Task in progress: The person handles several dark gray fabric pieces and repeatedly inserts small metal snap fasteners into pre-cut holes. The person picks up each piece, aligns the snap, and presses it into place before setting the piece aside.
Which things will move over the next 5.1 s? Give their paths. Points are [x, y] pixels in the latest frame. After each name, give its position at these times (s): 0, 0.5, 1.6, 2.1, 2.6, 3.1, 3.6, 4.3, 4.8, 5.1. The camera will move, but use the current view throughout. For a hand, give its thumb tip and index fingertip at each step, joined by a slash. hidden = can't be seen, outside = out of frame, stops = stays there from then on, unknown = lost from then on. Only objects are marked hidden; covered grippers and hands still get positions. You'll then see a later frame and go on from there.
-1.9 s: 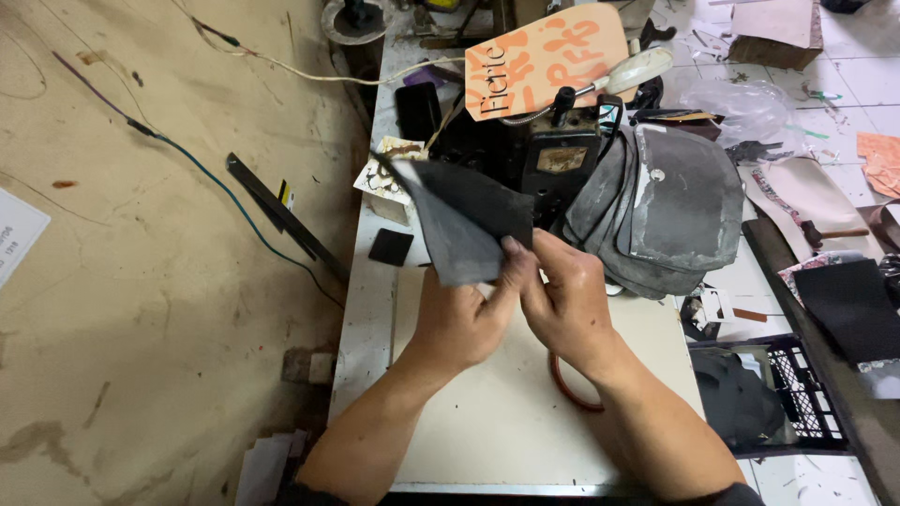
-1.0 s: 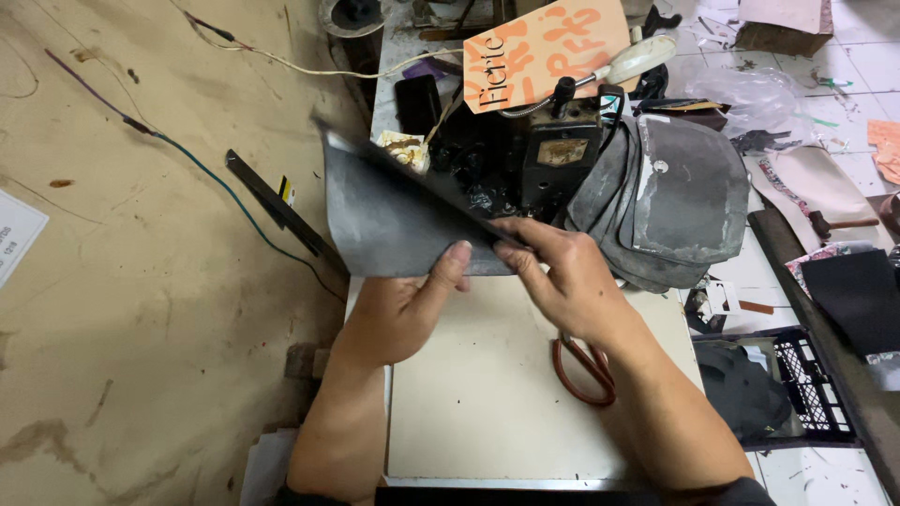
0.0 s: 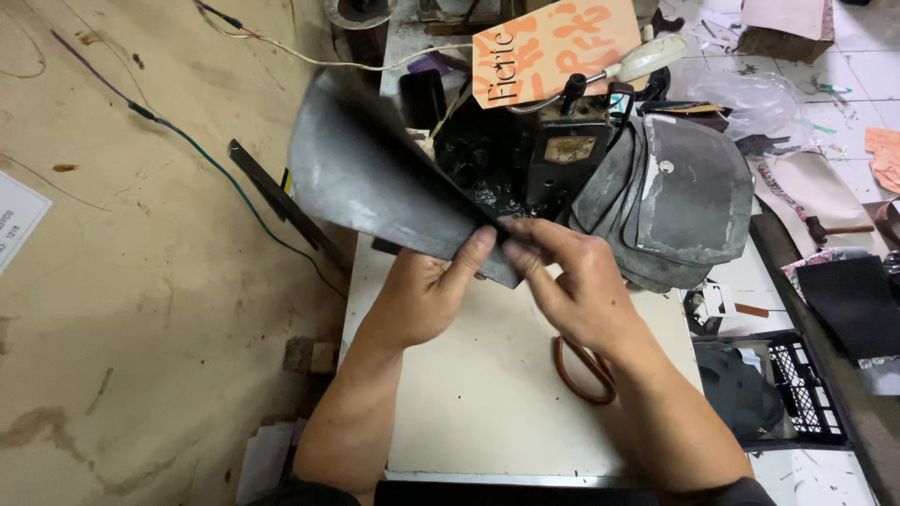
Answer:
gray panel with white strip: [373, 183] [469, 166] [456, 154] [454, 166] [424, 173] [526, 187] [475, 215] [475, 207] [448, 242] [424, 222]
dark gray fabric flap: [429, 169] [588, 104] [555, 138] [581, 138] [487, 117] [650, 137] [542, 118] [636, 133] [609, 196] [675, 150]
round metal snap washer: hidden hidden hidden hidden hidden hidden hidden [580, 230] [595, 240] [606, 246]
left hand: [507, 239]/[506, 269] [529, 270]/[518, 295] [519, 250]/[511, 217] [534, 275]/[530, 266] [502, 254]/[507, 248] [523, 286]/[539, 262] [501, 277]/[463, 310] [495, 272]/[517, 239] [558, 311]/[534, 245] [452, 246]/[515, 228]
right hand: [505, 256]/[504, 244] [638, 180]/[625, 214] [607, 237]/[592, 279] [658, 211]/[627, 254] [521, 251]/[518, 222] [699, 178]/[712, 238] [574, 233]/[550, 198] [654, 204]/[658, 169] [531, 259]/[561, 237] [633, 203]/[635, 174]

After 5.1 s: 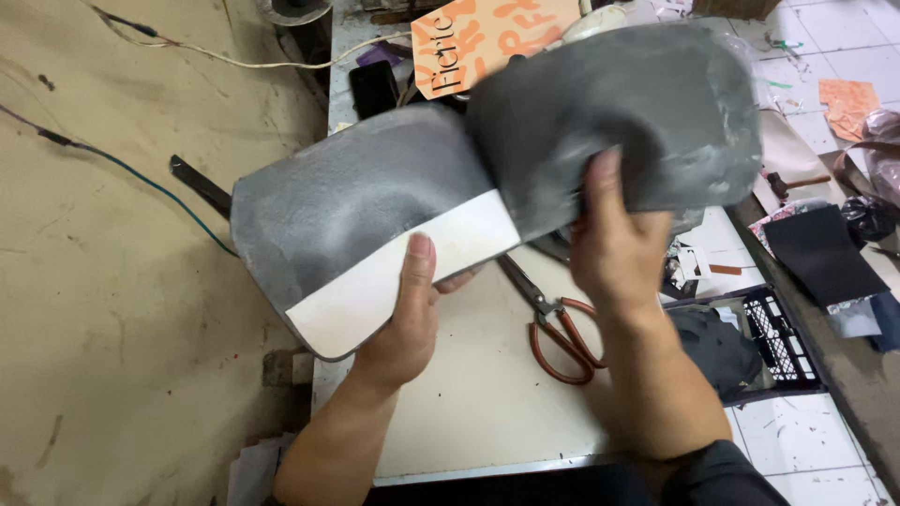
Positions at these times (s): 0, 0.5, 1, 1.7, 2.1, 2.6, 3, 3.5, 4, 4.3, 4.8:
gray panel with white strip: [373, 225] [382, 239] [357, 238] [323, 263] [346, 274] [220, 239] [228, 230] [256, 225] [308, 228] [370, 241] [701, 304]
dark gray fabric flap: [619, 126] [663, 168] [578, 164] [527, 168] [519, 154] [806, 101] [771, 95] [649, 166] [611, 159] [598, 170] [598, 170]
round metal snap washer: [564, 230] [582, 241] [630, 200] [587, 233] hidden hidden hidden [688, 151] [638, 159] stops
left hand: [403, 248]/[471, 221] [462, 285]/[472, 208] [448, 233]/[470, 291] [425, 254]/[458, 268] [467, 246]/[490, 210] [374, 277]/[360, 256] [339, 284]/[293, 268] [352, 305]/[291, 269] [378, 318]/[305, 252] [419, 351]/[401, 305] [609, 403]/[629, 372]
right hand: [583, 185]/[583, 155] [514, 222]/[517, 175] [584, 186]/[581, 168] [498, 248]/[500, 215] [546, 219]/[532, 248] [871, 147]/[843, 123] [794, 143]/[822, 122] [693, 209]/[706, 151] [630, 212]/[636, 190] [634, 224]/[629, 210] [754, 383]/[783, 408]

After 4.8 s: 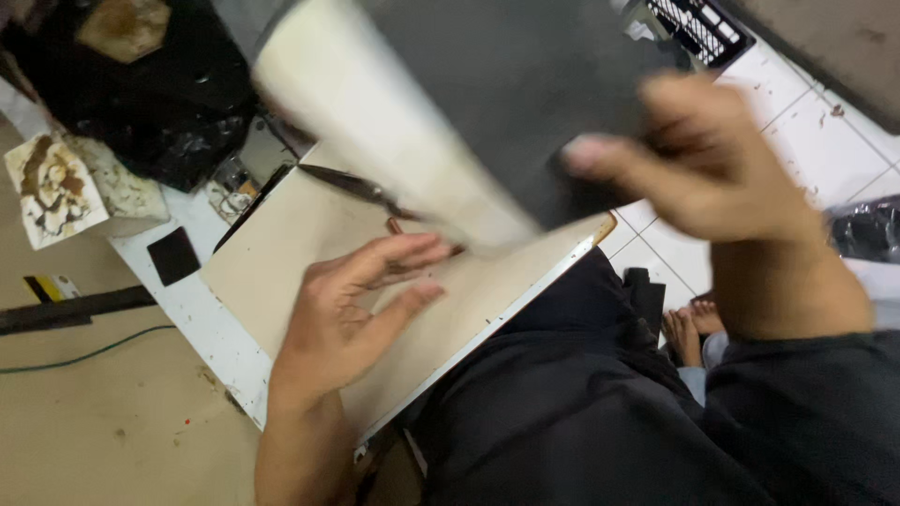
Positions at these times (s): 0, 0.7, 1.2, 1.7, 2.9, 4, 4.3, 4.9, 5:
gray panel with white strip: [471, 105] [632, 150] [561, 128] [522, 91] hidden hidden hidden hidden hidden
dark gray fabric flap: outside outside outside outside outside [346, 313] [347, 320] [374, 336] [377, 338]
round metal snap washer: outside outside outside outside outside hidden hidden [371, 361] [367, 367]
left hand: [438, 297]/[439, 248] [331, 289]/[358, 310] [345, 284]/[349, 300] [346, 285]/[355, 302] [408, 307]/[412, 329] [357, 375]/[346, 353] [339, 405]/[358, 363] [399, 367]/[381, 343] [402, 364]/[373, 331]
right hand: [575, 161]/[615, 171] [641, 160]/[647, 138] [574, 163]/[563, 147] [544, 118]/[526, 101] [443, 158]/[410, 64] [379, 367]/[355, 335] [379, 366]/[364, 342] [401, 368]/[385, 347] [400, 374]/[382, 351]

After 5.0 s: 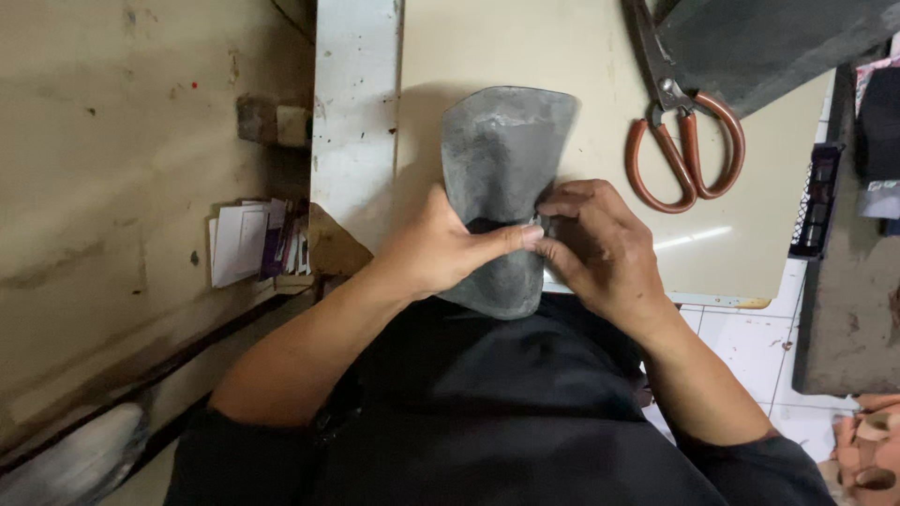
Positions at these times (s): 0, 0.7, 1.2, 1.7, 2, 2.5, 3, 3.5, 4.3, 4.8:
left hand: [546, 245]/[527, 190] [518, 236]/[475, 211] [528, 230]/[501, 213] [537, 229]/[497, 199] [528, 238]/[508, 196] [538, 237]/[505, 195] [539, 236]/[507, 201] [532, 234]/[484, 215] [522, 238]/[492, 218] [533, 236]/[519, 200]
right hand: [527, 250]/[541, 216] [522, 242]/[530, 230] [534, 237]/[533, 246] [530, 244]/[542, 232] [533, 244]/[536, 228] [533, 245]/[532, 227] [538, 231]/[531, 225] [535, 242]/[534, 221] [525, 241]/[534, 236] [534, 247]/[538, 237]

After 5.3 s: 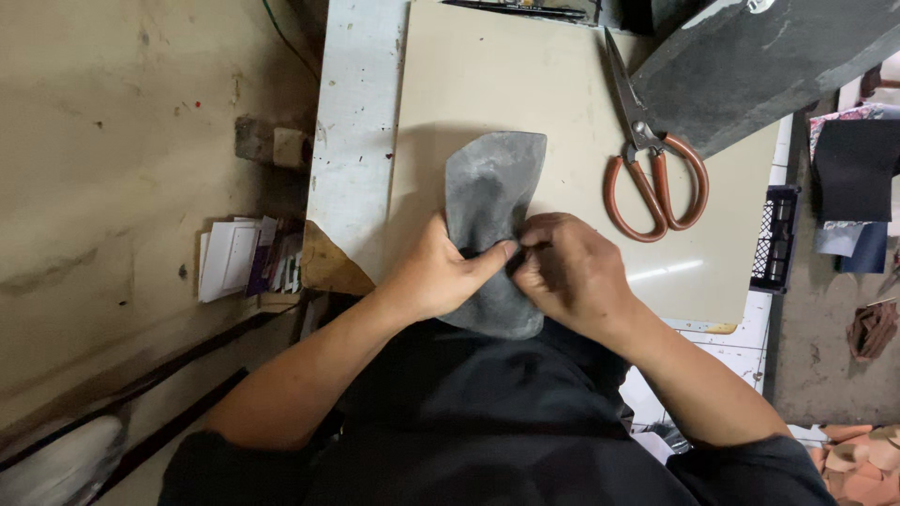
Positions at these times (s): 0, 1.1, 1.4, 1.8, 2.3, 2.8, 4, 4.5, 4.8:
dark gray fabric flap: [494, 232] [487, 225] [404, 184] [471, 246] [464, 233] [483, 239] [475, 286] [438, 243] [411, 199]
round metal snap washer: hidden [525, 234] [511, 182] [493, 115] [472, 32] stops
metal snap fastener: hidden hidden hidden hidden [467, 191] [494, 203] [488, 221] hidden hidden
left hand: [511, 251]/[493, 230] [496, 252]/[470, 237] [443, 201]/[398, 198] [453, 247]/[477, 211] [455, 230]/[458, 161] [480, 219]/[477, 213] [479, 224]/[462, 249] [411, 209]/[395, 227] [372, 209]/[353, 219]
right hand: [531, 258]/[526, 251] [532, 257]/[533, 250] [543, 105]/[535, 106] [476, 41]/[463, 47] [489, 244]/[484, 204] [486, 229]/[495, 206] [489, 250]/[498, 238] [541, 186]/[537, 181] [470, 69]/[466, 56]

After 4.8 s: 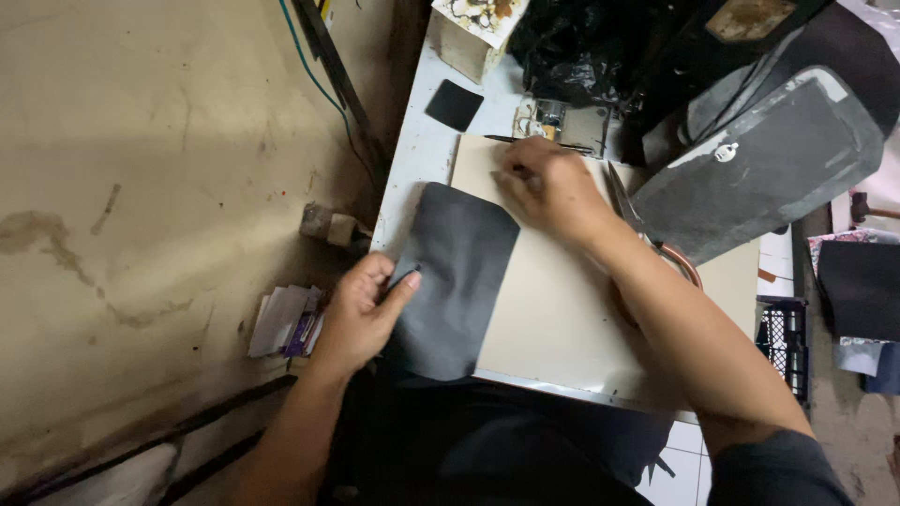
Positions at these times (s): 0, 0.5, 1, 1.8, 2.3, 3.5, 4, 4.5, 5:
dark gray fabric flap: [450, 281] [467, 272] [398, 248] [391, 231] [377, 226] [495, 132] [514, 145] stops
stained white glue container: [475, 34] [475, 34] [475, 34] [475, 34] [475, 34] [475, 34] outside outside outside
left hand: [418, 287]/[401, 294] [438, 273]/[432, 285] [366, 269]/[350, 231] [351, 239]/[340, 215] [338, 234]/[328, 210] [504, 93]/[520, 85] [505, 62]/outside [522, 17]/outside [478, 141]/[425, 81]
right hand: [506, 187]/[503, 178] [514, 183]/[512, 180] [558, 140]/[547, 136] [564, 149]/[556, 132] [554, 118]/[540, 122] [585, 233]/[570, 230] [551, 270]/[544, 255] [557, 261]/[553, 251] [551, 259]/[550, 259]

